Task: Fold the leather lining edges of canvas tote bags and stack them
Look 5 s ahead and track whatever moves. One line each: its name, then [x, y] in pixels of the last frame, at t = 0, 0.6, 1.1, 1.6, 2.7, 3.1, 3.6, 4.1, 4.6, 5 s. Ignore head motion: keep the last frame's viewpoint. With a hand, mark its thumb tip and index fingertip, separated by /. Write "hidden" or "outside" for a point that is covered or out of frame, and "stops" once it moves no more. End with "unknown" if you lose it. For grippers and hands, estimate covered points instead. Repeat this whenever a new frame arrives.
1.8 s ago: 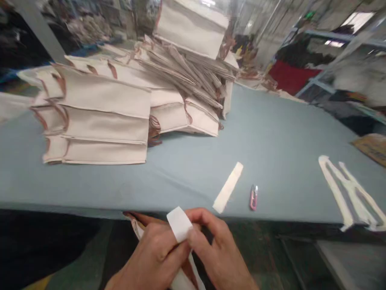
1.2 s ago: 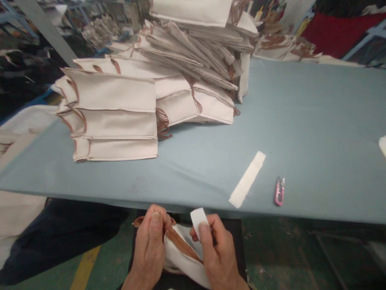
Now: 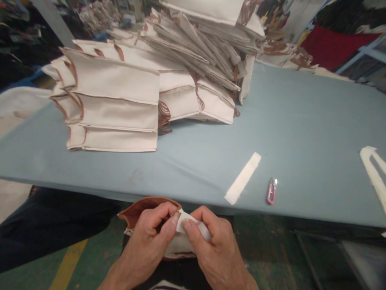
cream canvas tote bag with brown leather lining: [174, 238] [164, 241] [167, 232] [167, 230] [164, 227] [165, 230] [167, 243] [153, 273] [165, 260] [173, 253]
white fabric label strip: [192, 225] [184, 224] [183, 222] [182, 221] [177, 226] [180, 237] [178, 246] [165, 278] [163, 267] [162, 262]
left hand: [179, 213]/[179, 232] [165, 210]/[168, 231] [173, 222]/[174, 229] [173, 218]/[175, 227] [167, 222]/[174, 231] [167, 221]/[173, 238] [164, 215]/[166, 230] [143, 233]/[160, 254] [144, 233]/[155, 243] [150, 221]/[159, 232]
right hand: [186, 217]/[187, 233] [179, 217]/[181, 235] [179, 214]/[181, 229] [179, 215]/[181, 228] [177, 214]/[185, 227] [172, 210]/[177, 232] [181, 193]/[188, 224] [132, 267]/[141, 210] [159, 231]/[181, 235] [161, 228]/[180, 232]

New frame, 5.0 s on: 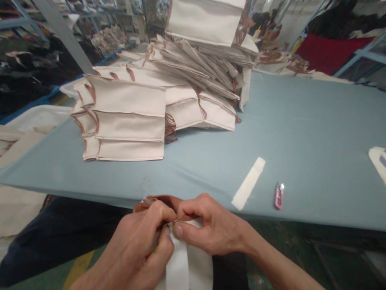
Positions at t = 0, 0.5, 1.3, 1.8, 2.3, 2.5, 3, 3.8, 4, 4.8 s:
cream canvas tote bag with brown leather lining: [187, 254] [187, 261] [180, 261] [174, 264] [181, 263] [179, 258] [192, 249] [177, 249] [178, 246] [207, 239]
white fabric label strip: [177, 262] [176, 267] [186, 285] [179, 288] outside outside [199, 271] hidden hidden [237, 247]
left hand: [164, 224]/[173, 234] [165, 240]/[185, 238] [175, 236]/[165, 258] [163, 251]/[156, 265] [177, 245]/[163, 272] [172, 258]/outside [183, 229]/[177, 255] [217, 235]/[215, 251] [226, 236]/[219, 249] [184, 207]/[181, 226]
right hand: [175, 230]/[192, 234] [174, 233]/[186, 243] [181, 242]/[203, 260] [186, 245]/[191, 268] [185, 238]/[192, 255] [192, 247]/[202, 261] [198, 215]/[206, 227] [201, 196]/[207, 216] [211, 207]/[209, 229] [221, 214]/[232, 231]

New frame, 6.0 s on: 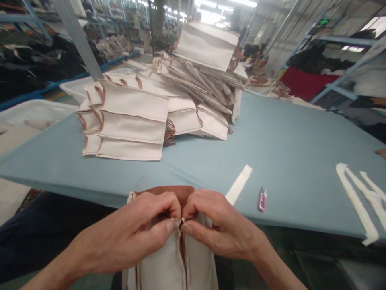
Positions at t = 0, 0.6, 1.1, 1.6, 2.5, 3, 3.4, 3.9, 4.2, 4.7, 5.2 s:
cream canvas tote bag with brown leather lining: [175, 251] [176, 249] [178, 248] [189, 244] [187, 242] [182, 240] [182, 236] [173, 226] [170, 237] [165, 242] [165, 242]
left hand: [168, 221]/[168, 230] [173, 218]/[166, 231] [170, 212]/[170, 221] [169, 215]/[177, 228] [166, 217]/[177, 220] unknown
right hand: [180, 223]/[189, 230] [182, 217]/[185, 228] [184, 212]/[184, 221] [190, 212]/[188, 222] [189, 220]/[189, 225] [186, 214]/[184, 224] [190, 214]/[182, 224] [180, 217]/[189, 234] [182, 220]/[177, 235] [177, 223]/[195, 227] [186, 200]/[197, 210]

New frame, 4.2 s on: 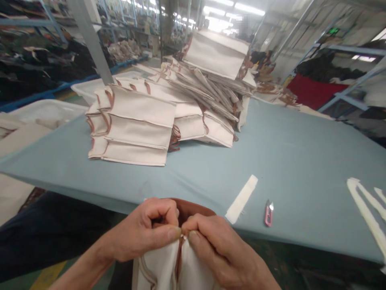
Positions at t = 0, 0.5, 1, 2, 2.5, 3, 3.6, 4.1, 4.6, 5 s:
cream canvas tote bag with brown leather lining: [175, 258] [171, 265] [169, 261] [161, 272] outside outside outside [162, 271] [179, 248] [177, 230]
left hand: [184, 232]/[161, 238] [178, 232]/[162, 240] [156, 245]/[148, 250] [160, 252]/[146, 253] [163, 255]/[148, 261] [164, 253]/[156, 263] [164, 243]/[147, 253] [152, 228]/[150, 245] unknown
right hand: [188, 239]/[182, 255] [185, 247]/[202, 247] [192, 214]/[202, 225] [174, 245]/[177, 240] [158, 251]/[176, 262] [172, 242]/[181, 261] [170, 246]/[174, 249] [168, 236]/[165, 240] [177, 225]/[197, 245] [180, 227]/[181, 236]

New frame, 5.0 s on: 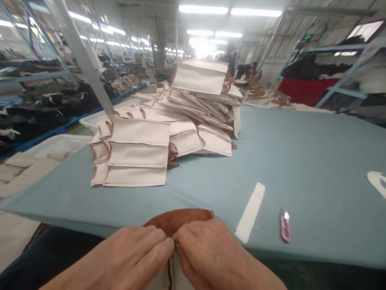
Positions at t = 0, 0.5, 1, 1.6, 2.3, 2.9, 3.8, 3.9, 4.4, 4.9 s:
cream canvas tote bag with brown leather lining: [176, 258] [176, 257] outside [168, 283] [171, 283] outside [201, 277] [204, 274] [197, 279] outside
left hand: [156, 259]/[171, 266] [157, 263]/[157, 275] [141, 268]/[150, 282] [184, 254]/[153, 269] [176, 252]/[155, 257] [183, 263]/[160, 268] [195, 218]/[180, 245] [202, 235]/[182, 248] [194, 248]/[183, 251] [193, 261]/[183, 272]
right hand: [180, 253]/[181, 264] [168, 255]/[177, 273] [159, 273]/[181, 284] [182, 263]/[194, 279] [185, 259]/[195, 275] [167, 272]/[209, 280] [221, 231]/[240, 248] [220, 229]/[237, 246] [213, 229]/[231, 245] [207, 258]/[213, 256]

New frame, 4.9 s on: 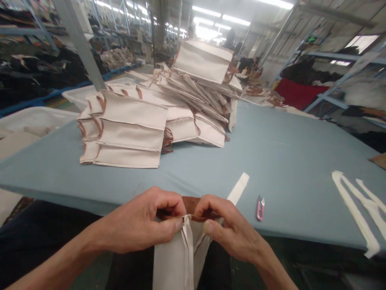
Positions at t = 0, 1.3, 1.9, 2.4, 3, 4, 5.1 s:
cream canvas tote bag with brown leather lining: [181, 250] [169, 258] [185, 254] [190, 246] [173, 254] [161, 257] [168, 260]
left hand: [184, 227]/[175, 235] [160, 223]/[155, 231] [168, 225]/[173, 235] [170, 226]/[187, 232] [168, 236]/[152, 253] [158, 246]/[142, 261] [169, 260]/[142, 270]
right hand: [197, 223]/[200, 225] [176, 224]/[181, 232] [185, 230]/[192, 231] [185, 230]/[186, 232] [179, 248]/[181, 250] [172, 248]/[172, 260] [173, 247]/[180, 265]

